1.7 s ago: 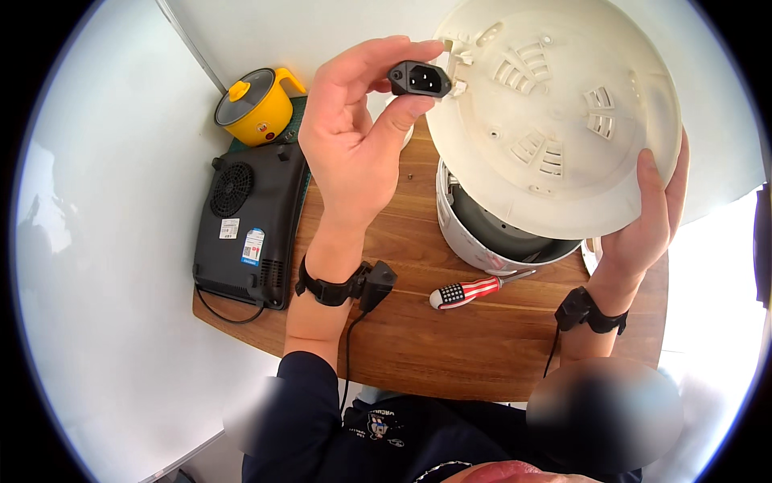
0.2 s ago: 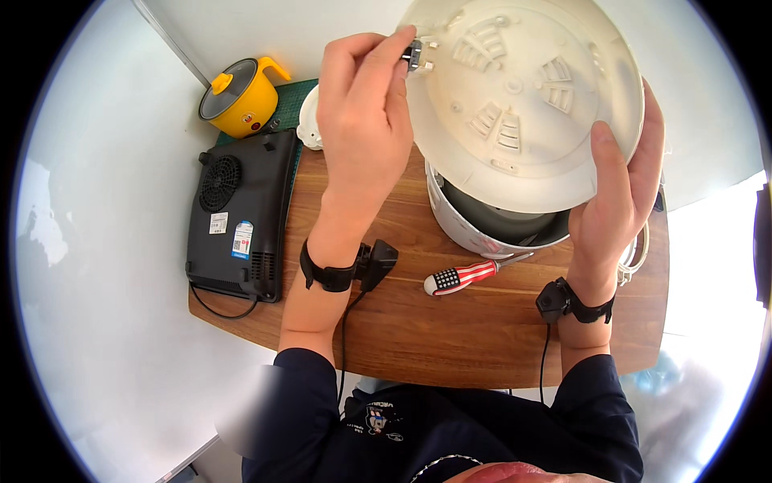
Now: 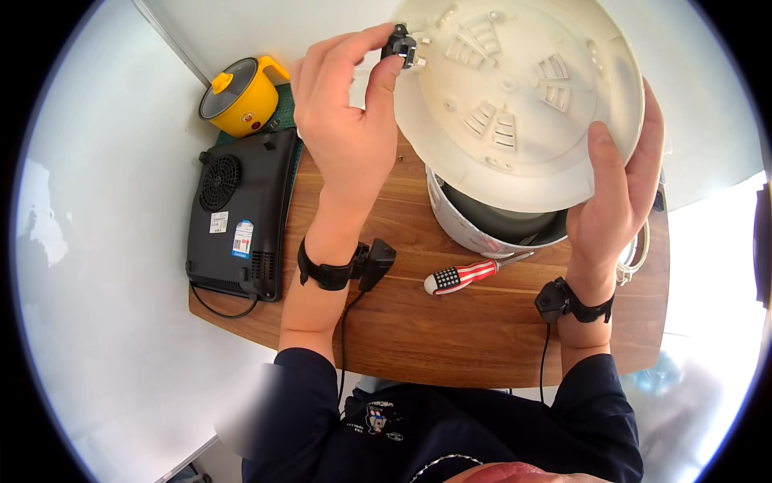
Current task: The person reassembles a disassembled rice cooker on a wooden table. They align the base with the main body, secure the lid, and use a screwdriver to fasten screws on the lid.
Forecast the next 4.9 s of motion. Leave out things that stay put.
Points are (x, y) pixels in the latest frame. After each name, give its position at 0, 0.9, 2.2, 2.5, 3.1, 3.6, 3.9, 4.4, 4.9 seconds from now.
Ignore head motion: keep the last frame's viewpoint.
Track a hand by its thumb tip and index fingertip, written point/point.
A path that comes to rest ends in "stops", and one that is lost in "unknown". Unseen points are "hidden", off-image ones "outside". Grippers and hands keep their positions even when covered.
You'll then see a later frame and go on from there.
black power socket: (401, 46) (387, 51) (394, 46) (398, 52) (402, 42) (394, 40) (389, 43) (383, 50) (373, 56)
round white vented cooker base: (515, 89) (512, 91) (519, 92) (515, 91) (520, 91) (517, 90) (512, 91) (505, 96) (500, 100)
left hand: (393, 60)/(382, 31) (408, 63)/(384, 30) (402, 66)/(379, 44) (408, 71)/(393, 50) (398, 67)/(384, 48) (380, 60)/(366, 46) (387, 60)/(368, 46) (361, 51)/(371, 31) (336, 51)/(372, 27)
right hand: (603, 126)/(624, 74) (608, 131)/(629, 76) (609, 134)/(631, 80) (604, 136)/(628, 81) (612, 136)/(628, 82) (614, 139)/(633, 83) (608, 140)/(627, 81) stops

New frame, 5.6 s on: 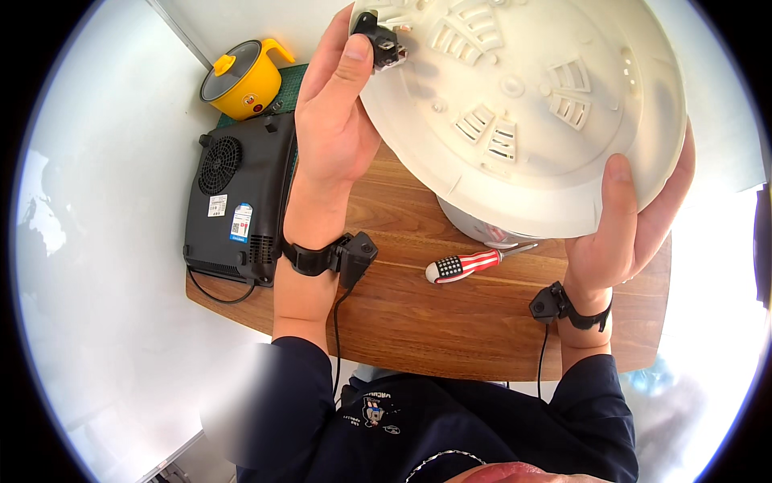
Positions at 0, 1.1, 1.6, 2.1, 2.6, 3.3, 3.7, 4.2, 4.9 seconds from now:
black power socket: (381, 42) (397, 52) (397, 53) (501, 156) (528, 160) (365, 59) (503, 113) (601, 152) (618, 203)
round white vented cooker base: (516, 94) (521, 101) (520, 96) (575, 150) (579, 145) (473, 47) (549, 105) (561, 135) (557, 122)
left hand: (336, 42)/(376, 5) (380, 48)/(381, 1) (403, 52)/(400, 6) (503, 170)/(535, 75) (516, 174)/(537, 74) (390, 55)/(325, 11) (514, 97)/(551, 81) (515, 105)/(535, 86) (468, 175)/(460, 28)
right hand: (623, 164)/(661, 96) (631, 162)/(670, 101) (635, 135)/(650, 82) (625, 116)/(625, 84) (609, 104)/(604, 79) (666, 46)/(668, 34) (574, 112)/(610, 52) (597, 113)/(615, 76) (615, 129)/(646, 99)

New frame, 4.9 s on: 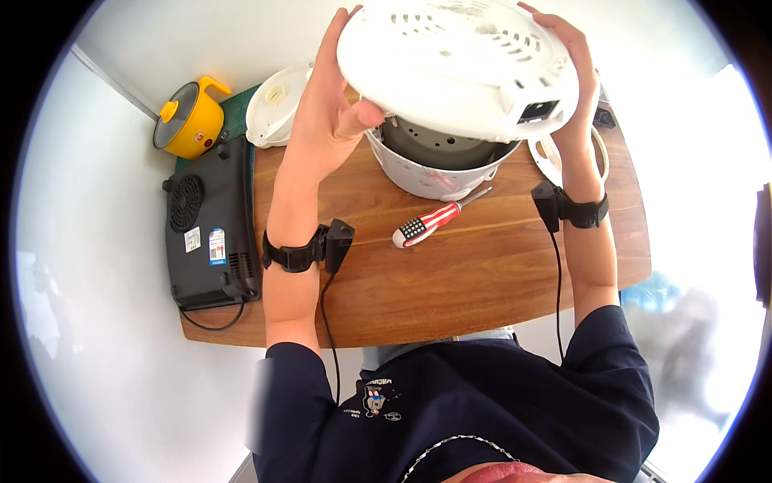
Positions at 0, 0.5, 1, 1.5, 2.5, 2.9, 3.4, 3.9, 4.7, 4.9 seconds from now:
black power socket: (538, 111) (490, 72) (495, 99) (486, 146) (476, 162) (474, 164) (473, 163) (477, 161) (482, 155) (486, 151)
round white vented cooker base: (456, 63) (425, 48) (429, 66) (443, 94) (446, 106) (444, 106) (443, 106) (444, 103) (446, 122) (450, 129)
left hand: (380, 121)/(354, 17) (327, 97)/(323, 16) (357, 97)/(337, 28) (386, 159)/(361, 50) (363, 94)/(368, 59) (359, 94)/(363, 61) (355, 93)/(363, 60) (372, 87)/(378, 51) (372, 85)/(375, 57) (376, 82)/(379, 55)
right hand: (519, 54)/(539, 18) (591, 105)/outside (544, 89)/(524, 23) (533, 133)/(511, 51) (523, 111)/(514, 58) (523, 107)/(511, 54) (521, 103)/(514, 54) (530, 101)/(513, 52) (508, 69)/(499, 51) (510, 73)/(500, 50)

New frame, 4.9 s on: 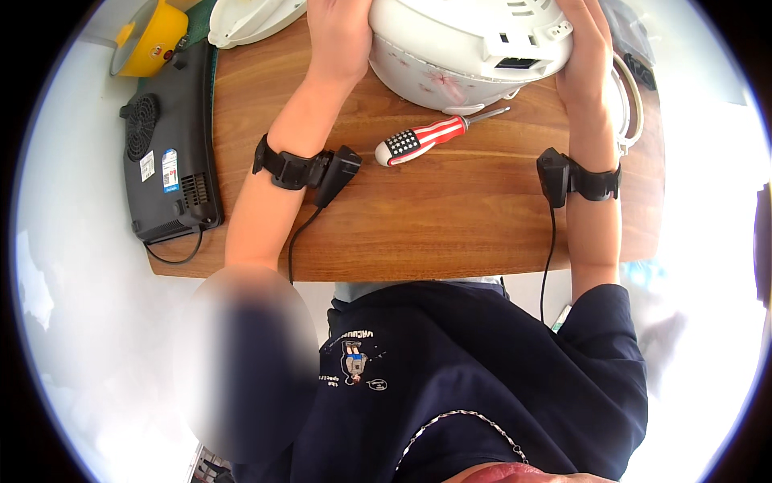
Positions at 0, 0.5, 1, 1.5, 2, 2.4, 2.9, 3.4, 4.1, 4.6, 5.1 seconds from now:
black power socket: (516, 63) (510, 65) (497, 68) (493, 71) (500, 76) (502, 78) (506, 76) (496, 82) hidden hidden hidden
round white vented cooker base: (470, 27) (469, 33) (464, 16) (467, 4) (469, 11) (467, 19) (468, 18) (465, 11) (478, 7) (486, 24) (468, 24)
white rice cooker body: (444, 88) (444, 88) (444, 88) (444, 88) (444, 88) (444, 88) (444, 88) (438, 95) outside outside outside
left hand: outside outside outside outside outside outside outside outside outside outside (431, 15)/outside
right hand: outside outside outside outside outside outside outside outside outside (587, 5)/outside (543, 27)/outside

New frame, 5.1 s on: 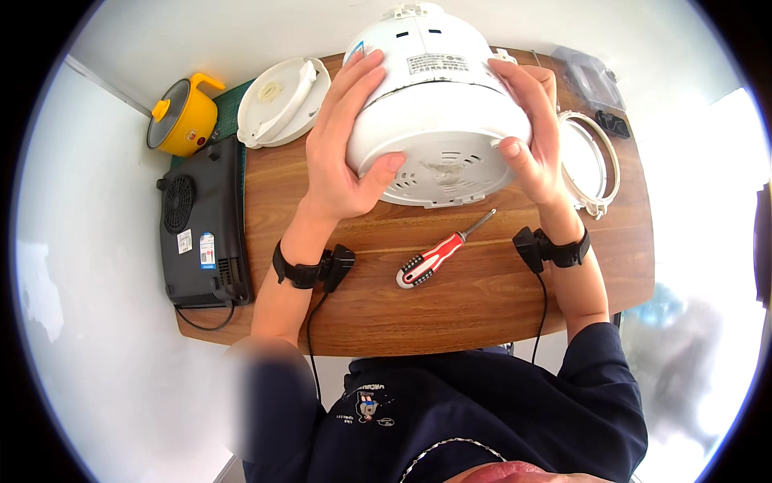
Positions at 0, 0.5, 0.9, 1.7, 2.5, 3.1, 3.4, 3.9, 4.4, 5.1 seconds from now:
round white vented cooker base: (439, 155) (426, 152) (430, 152) (422, 143) (406, 132) (406, 132) (408, 132) (411, 132) (416, 131) (404, 128)
white rice cooker body: (428, 58) (415, 70) (416, 70) (414, 62) (412, 55) (413, 56) (418, 57) (417, 56) (418, 53) (414, 47)
left hand: (410, 152)/(384, 71) (399, 175)/(370, 83) (392, 169)/(368, 85) (408, 174)/(375, 71) (348, 134)/(328, 70) (342, 108)/(339, 59) (349, 97)/(348, 54) (347, 107)/(351, 62) (351, 102)/(350, 58) (310, 97)/(329, 58)
right hand: (496, 148)/(495, 69) (466, 177)/(478, 63) (493, 151)/(477, 65) (456, 175)/(471, 61) (459, 138)/(486, 66) (453, 123)/(480, 64) (457, 121)/(482, 67) (464, 118)/(484, 69) (467, 120)/(486, 65) (427, 151)/(491, 75)

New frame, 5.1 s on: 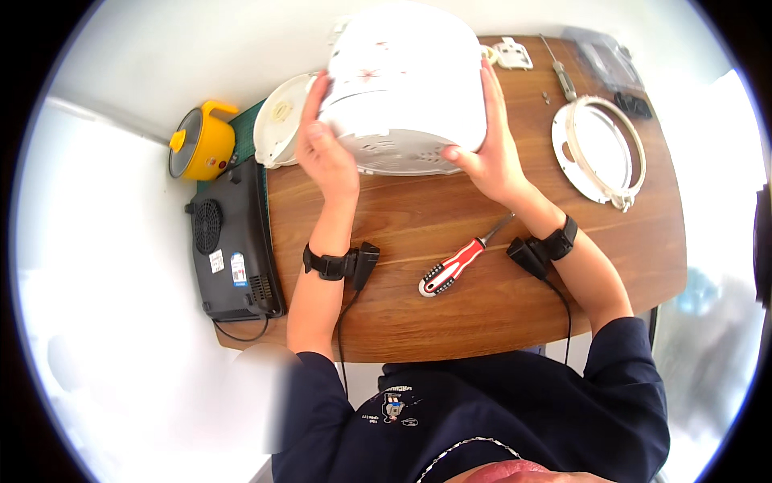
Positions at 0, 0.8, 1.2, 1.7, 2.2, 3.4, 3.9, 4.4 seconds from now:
round white vented cooker base: (404, 136) (438, 129) (452, 128) (438, 135) (438, 135) (444, 126) (460, 120) (446, 123)
left hand: (304, 121)/(320, 77) (374, 142)/(341, 82) (400, 132)/(361, 84) (384, 116)/(345, 71) (382, 110)/(352, 72) (329, 114)/(333, 83) (374, 118)/(371, 83) (369, 109)/(357, 75)
right hand: (432, 156)/(488, 66) (503, 89)/(510, 31) (505, 66)/(507, 40) (482, 61)/(495, 43) (477, 81)/(484, 34) (509, 54)/(493, 31) (510, 52)/(505, 23) (508, 58)/(501, 29)

